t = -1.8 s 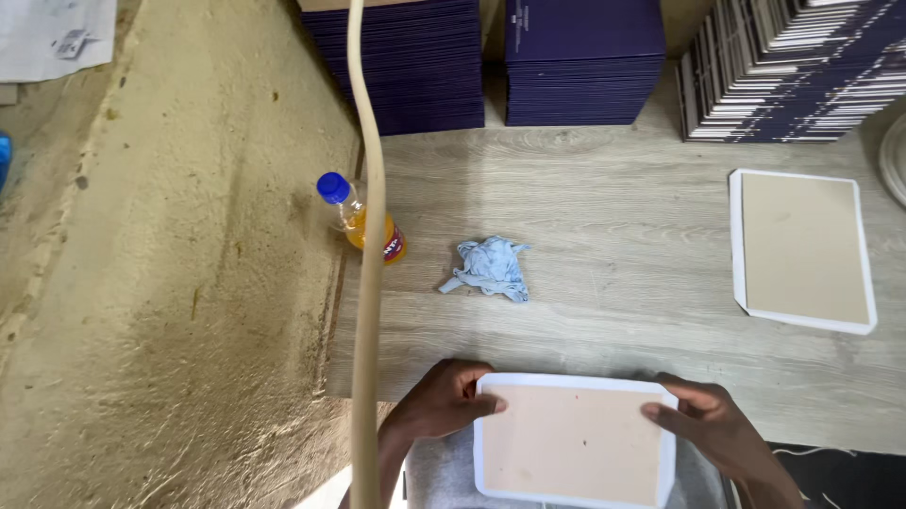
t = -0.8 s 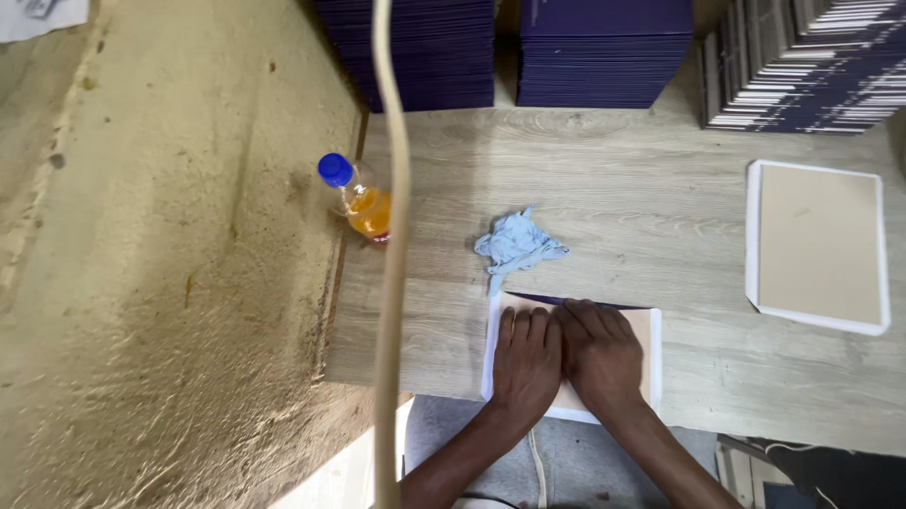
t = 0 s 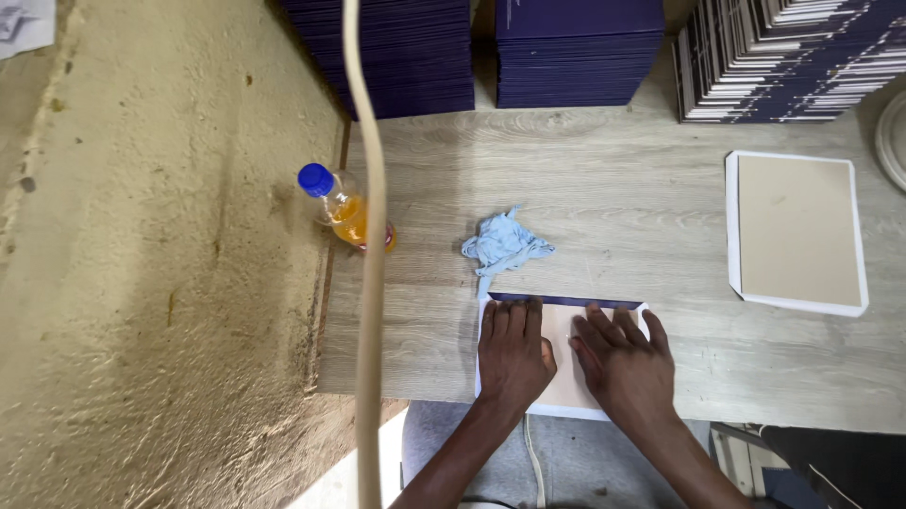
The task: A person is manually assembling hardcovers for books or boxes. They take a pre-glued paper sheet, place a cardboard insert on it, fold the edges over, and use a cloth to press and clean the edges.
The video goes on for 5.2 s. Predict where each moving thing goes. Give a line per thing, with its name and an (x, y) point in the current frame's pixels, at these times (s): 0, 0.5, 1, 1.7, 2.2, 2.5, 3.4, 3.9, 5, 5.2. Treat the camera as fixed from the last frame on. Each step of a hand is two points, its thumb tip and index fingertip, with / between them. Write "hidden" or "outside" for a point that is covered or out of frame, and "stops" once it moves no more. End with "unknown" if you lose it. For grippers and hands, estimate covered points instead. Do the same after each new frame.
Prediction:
cardboard panel with navy cover paper: (565, 358) (567, 356) (563, 355) (553, 371) (562, 393) (547, 404) (547, 347) (549, 349) (553, 351) (558, 349)
crumpled light blue cloth: (504, 245) (567, 283) (606, 283) (575, 290) (583, 183) (583, 183) (583, 183) (583, 183) (557, 261) (480, 255)
left hand: (533, 336)/(534, 300) (537, 335)/(544, 300) (529, 333)/(530, 305) (576, 459)/(567, 440) (499, 395)/(506, 394) (519, 368)/(521, 369) (523, 321)/(517, 301) (535, 326)/(536, 297) (534, 324)/(534, 305) (552, 344)/(554, 326)
right hand: (578, 339)/(579, 319) (580, 312)/(578, 307) (619, 306)/(625, 312) (584, 316)/(585, 288) (585, 356)/(566, 258) (611, 373)/(606, 372) (537, 313)/(543, 298) (552, 333)/(562, 311) (563, 301)/(563, 307) (481, 291)/(490, 298)

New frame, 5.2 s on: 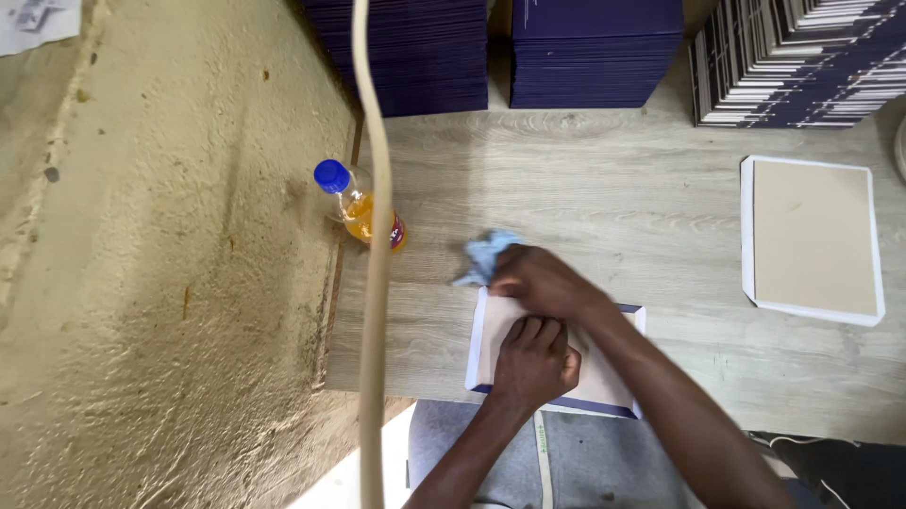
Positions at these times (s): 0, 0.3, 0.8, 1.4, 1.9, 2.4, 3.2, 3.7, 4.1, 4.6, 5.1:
cardboard panel with navy cover paper: (566, 353) (557, 353) (557, 399) (562, 388) (548, 392) (564, 394) (577, 400) (552, 356) (555, 356) (547, 372) (537, 390)
crumpled light blue cloth: (488, 257) (573, 206) (616, 195) (616, 195) (616, 195) (616, 195) (616, 195) (616, 195) (616, 195) (618, 189) (571, 288)
left hand: (560, 348)/(562, 330) (583, 450)/(539, 477) (560, 442)/(550, 422) (502, 342)/(505, 331) (491, 338)/(494, 327) (504, 349)/(508, 328) (521, 344)/(515, 365) (504, 275)/(508, 277) (514, 294)/(518, 288) (530, 331)/(541, 294) (533, 349)/(545, 315)
right hand: (489, 294)/(498, 301) (567, 263)/(524, 241) (585, 326)/(569, 308) (613, 327)/(620, 312) (615, 335)/(601, 334) (629, 334)/(625, 335) (650, 359)/(645, 350) (590, 281)/(585, 278) (548, 300)/(562, 284) (614, 226)/(605, 216) (584, 331)/(575, 330)

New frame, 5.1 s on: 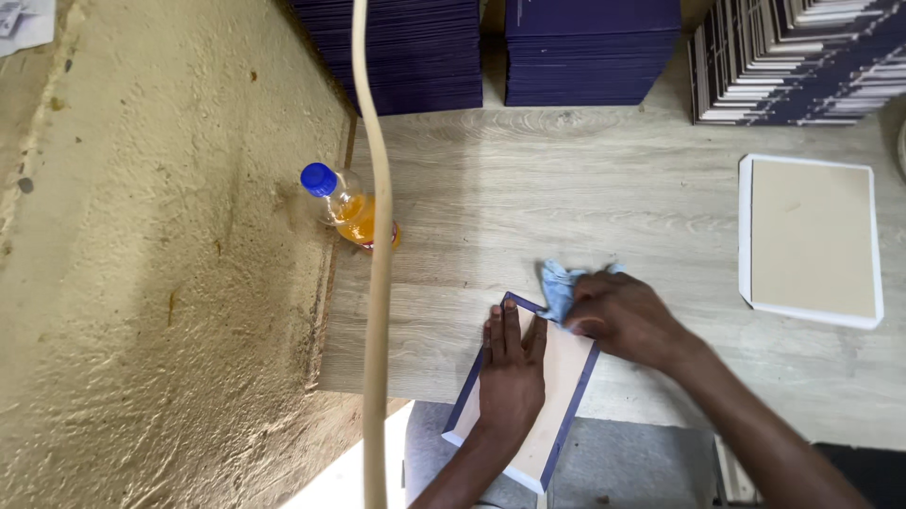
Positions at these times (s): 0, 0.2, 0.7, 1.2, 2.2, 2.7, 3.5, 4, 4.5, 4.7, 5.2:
cardboard panel with navy cover paper: (529, 389) (527, 389) (519, 396) (538, 401) (545, 396) (537, 405) (570, 406) (564, 413) (552, 355) (538, 351) (534, 369)
crumpled light blue cloth: (565, 287) (572, 289) (480, 254) (502, 160) stops
left hand: (526, 348)/(538, 314) (525, 344)/(533, 314) (518, 345)/(529, 329) (538, 455)/(558, 445) (481, 368)/(487, 361) (479, 360)/(484, 356) (496, 369)/(508, 350) (501, 363)/(514, 370) (504, 282)/(510, 282) (501, 274)/(505, 272) (532, 322)/(525, 288)
right hand: (577, 329)/(568, 329) (593, 329)/(566, 328) (486, 291)/(478, 286) (522, 361)/(536, 358) (611, 348)/(611, 330) (606, 349)/(594, 343) (651, 351)/(645, 356) (640, 367)/(629, 368) (582, 285)/(586, 278) (557, 294)/(568, 275) (536, 293)/(547, 291)

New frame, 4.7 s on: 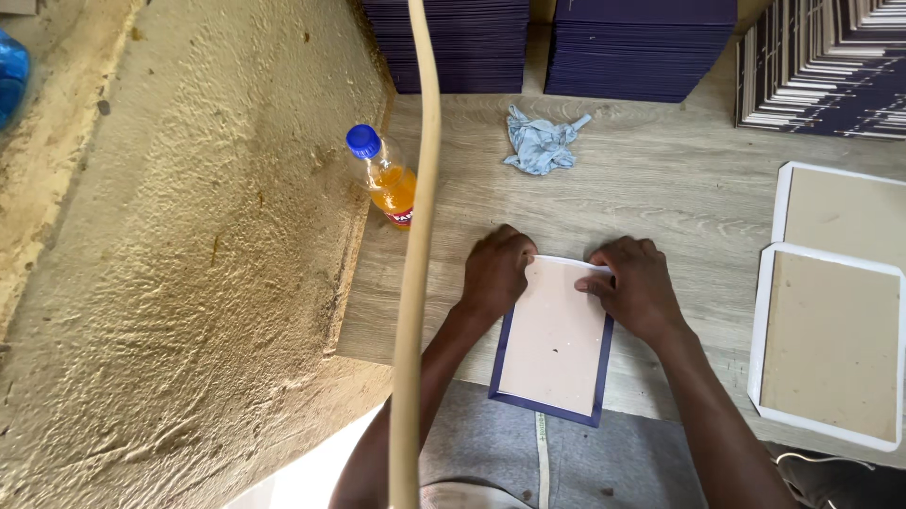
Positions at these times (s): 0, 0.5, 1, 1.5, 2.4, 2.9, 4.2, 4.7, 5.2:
cardboard panel with navy cover paper: (556, 338) (554, 354) (543, 360) (539, 359) (539, 358) (539, 361) (562, 379) (665, 192) outside
crumpled light blue cloth: (541, 143) (541, 143) (594, 266) (622, 276) (638, 283) (598, 257) (536, 184) stops
left hand: (527, 259)/(532, 257) (556, 306)/(553, 271) (546, 313)/(549, 283) (542, 310)/(548, 285) (539, 311)/(540, 298) (539, 310)/(542, 298) (556, 349)/(551, 331) (492, 351)/(497, 346) (646, 399)/(652, 399)
right hand: (581, 284)/(594, 266) (562, 279)/(572, 278) (584, 312)/(570, 304) (618, 323)/(605, 325) (660, 336)/(627, 327) (591, 305)/(591, 306) (592, 441)/(579, 470) (691, 251)/(674, 276) (699, 339)/(693, 331)

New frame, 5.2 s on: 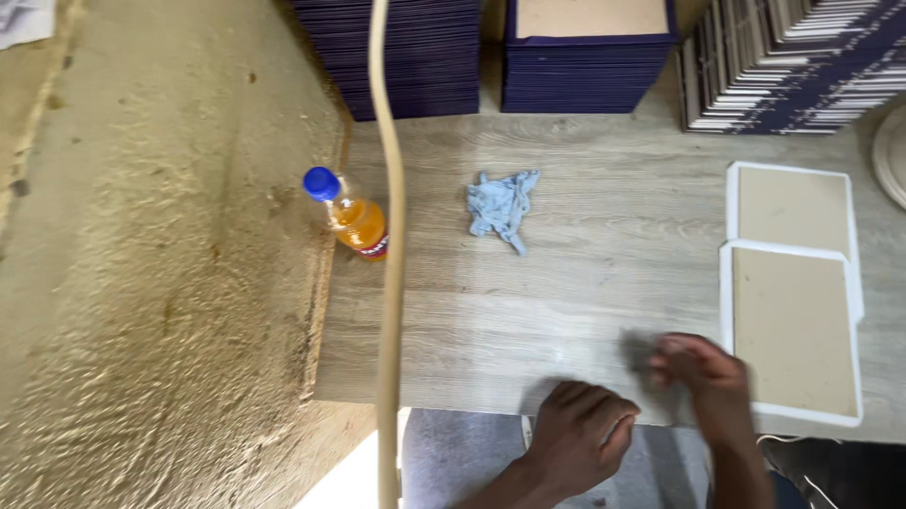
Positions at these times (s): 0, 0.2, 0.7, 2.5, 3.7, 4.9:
cardboard panel with navy cover paper: (791, 218) (791, 218) (788, 223) (785, 367) (544, 350) (544, 352)
left hand: (629, 416)/(634, 416) (726, 430)/(730, 399) (740, 421)/(723, 397) (596, 367)/(615, 352) (494, 295)/(485, 282) (525, 325)/(527, 296)
right hand: (671, 345)/(665, 337) (868, 319)/(866, 318) (870, 241)/(862, 254) (840, 387)/(806, 380) (600, 309)/(609, 294) (535, 343)/(567, 306)

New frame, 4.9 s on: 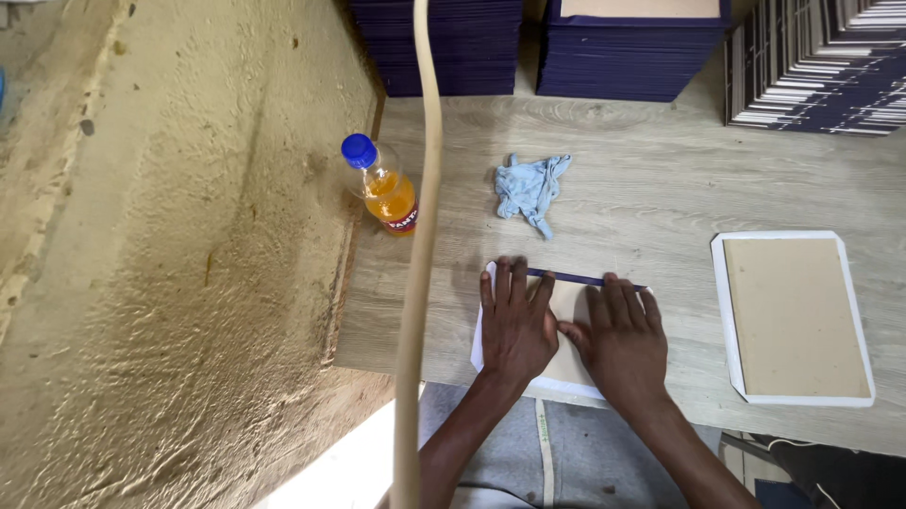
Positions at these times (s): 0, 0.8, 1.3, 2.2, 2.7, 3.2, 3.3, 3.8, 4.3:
cardboard panel with navy cover paper: (563, 332) (564, 335) (563, 334) (542, 366) (580, 399) (567, 330) stops
crumpled light blue cloth: (528, 188) (631, 261) (594, 263) (588, 240) (597, 134) stops
left hand: (544, 307)/(548, 278) (543, 301)/(542, 269) (544, 302)/(543, 277) (525, 413)/(514, 397) (538, 365)/(553, 352) (509, 277)/(509, 273) (509, 275)/(506, 272) (544, 308)/(544, 277) (547, 305)/(550, 278)
right hand: (553, 325)/(588, 291) (647, 291)/(624, 287) (612, 295)/(604, 299) (585, 276)/(595, 272) (608, 364)/(611, 356) (618, 291)/(625, 281) (596, 294)/(612, 280) (552, 317)/(548, 300) (559, 320)/(574, 298)

